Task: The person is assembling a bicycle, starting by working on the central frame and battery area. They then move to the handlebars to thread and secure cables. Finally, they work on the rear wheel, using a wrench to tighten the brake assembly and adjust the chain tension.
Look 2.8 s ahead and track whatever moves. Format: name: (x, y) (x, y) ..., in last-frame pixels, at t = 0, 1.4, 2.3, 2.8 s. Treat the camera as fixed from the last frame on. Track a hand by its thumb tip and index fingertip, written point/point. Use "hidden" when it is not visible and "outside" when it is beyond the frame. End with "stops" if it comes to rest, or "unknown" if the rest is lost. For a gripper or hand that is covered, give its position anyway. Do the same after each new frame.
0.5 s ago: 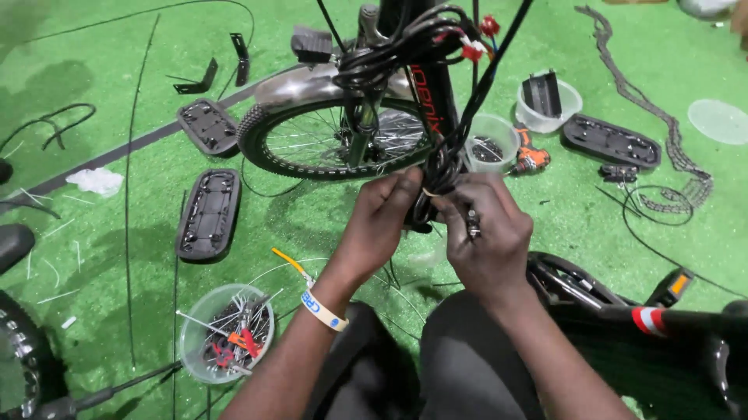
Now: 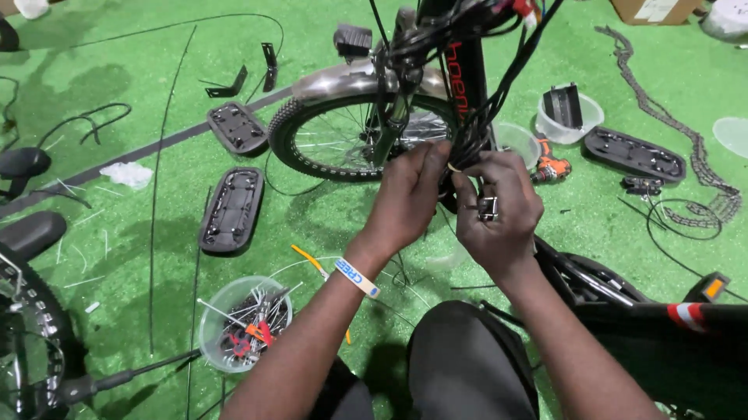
clear plastic tub of screws and tools: (245, 323) (245, 323) (298, 342) (303, 354)
small metal hand tool: (487, 208) (290, 306) (301, 321) (305, 330)
left hand: (441, 147)/(451, 170) (217, 311)/(211, 317) (296, 386)/(284, 388) (310, 381)/(312, 386)
right hand: (457, 169)/(469, 172) (298, 296)/(299, 285) (303, 306)/(311, 297) (308, 317)/(314, 312)

